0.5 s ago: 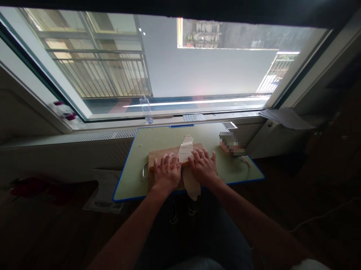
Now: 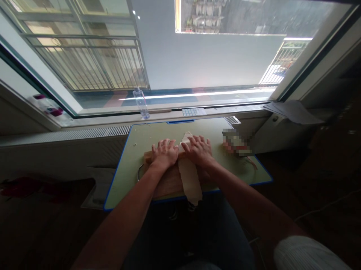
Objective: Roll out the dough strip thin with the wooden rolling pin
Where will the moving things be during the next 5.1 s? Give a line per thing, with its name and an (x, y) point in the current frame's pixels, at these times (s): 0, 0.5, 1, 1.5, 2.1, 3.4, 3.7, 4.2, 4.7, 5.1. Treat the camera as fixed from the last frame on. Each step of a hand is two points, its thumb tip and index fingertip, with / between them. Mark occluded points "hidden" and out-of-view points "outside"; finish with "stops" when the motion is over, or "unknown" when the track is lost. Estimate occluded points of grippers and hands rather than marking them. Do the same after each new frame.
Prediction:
wooden rolling pin: (180, 155) (178, 150) (182, 158) (181, 153) (181, 147) (181, 145) (181, 145) (184, 155) (183, 161) (180, 154)
left hand: (177, 145)/(175, 141) (177, 136)/(175, 135) (180, 150)/(179, 145) (178, 142)/(177, 136) (181, 134)/(180, 129) (182, 132)/(180, 128) (181, 130)/(179, 126) (182, 147)/(179, 141) (179, 152)/(176, 144) (178, 140)/(175, 135)
right hand: (183, 144)/(189, 137) (181, 133)/(187, 130) (187, 150)/(190, 144) (186, 143)/(191, 138) (183, 134)/(190, 130) (183, 132)/(189, 129) (183, 129)/(189, 126) (188, 148)/(193, 140) (187, 147)/(189, 140) (183, 135)/(187, 131)

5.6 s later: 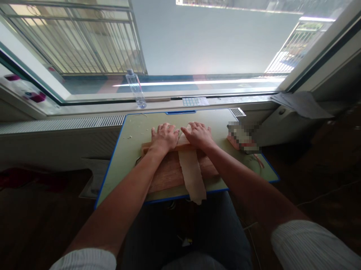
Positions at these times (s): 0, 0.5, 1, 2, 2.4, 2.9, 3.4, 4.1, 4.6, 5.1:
wooden rolling pin: (178, 148) (182, 156) (181, 147) (181, 146) (182, 149) (182, 143) (180, 138) (182, 145) (182, 147) (181, 139)
left hand: (178, 131)/(175, 128) (178, 151)/(175, 142) (179, 135)/(176, 131) (179, 134)/(177, 132) (177, 139)/(175, 135) (178, 131)/(176, 130) (178, 123)/(177, 123) (179, 136)/(176, 135) (180, 141)/(176, 137) (181, 125)/(177, 123)
right hand: (182, 127)/(188, 123) (192, 144)/(196, 135) (185, 133)/(191, 128) (186, 136)/(191, 131) (190, 140)/(192, 136) (188, 131)/(192, 124) (183, 122)/(192, 119) (185, 137)/(193, 132) (185, 141)/(192, 136) (182, 125)/(191, 122)

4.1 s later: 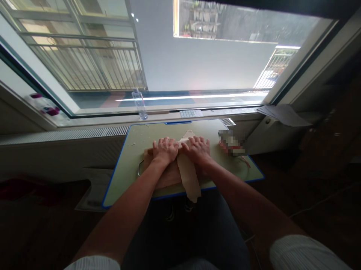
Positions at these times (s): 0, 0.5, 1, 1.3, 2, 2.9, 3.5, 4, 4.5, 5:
left hand: (177, 142)/(175, 142) (178, 146)/(175, 144) (179, 133)/(175, 132) (178, 131)/(175, 130) (175, 145)/(174, 143) (176, 134)/(174, 132) (175, 136)/(174, 134) (175, 146)/(174, 143) (175, 143)/(174, 141) (176, 137)/(174, 134)
right hand: (183, 143)/(189, 139) (183, 147)/(189, 142) (180, 133)/(188, 131) (180, 131)/(188, 129) (185, 145)/(189, 144) (183, 134)/(187, 131) (183, 137)/(187, 132) (185, 146)/(189, 144) (185, 143)/(189, 141) (183, 136)/(187, 132)

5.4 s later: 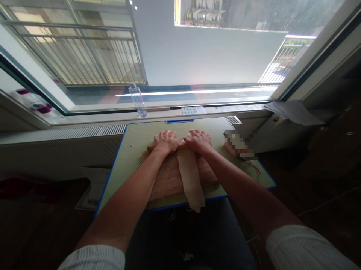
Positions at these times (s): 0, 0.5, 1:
wooden rolling pin: (180, 147) (182, 150) (183, 155)
left hand: (177, 138)/(176, 134) (177, 143)/(176, 141) (178, 152)/(175, 144)
right hand: (186, 137)/(189, 132) (189, 143)/(191, 141) (189, 150)/(194, 142)

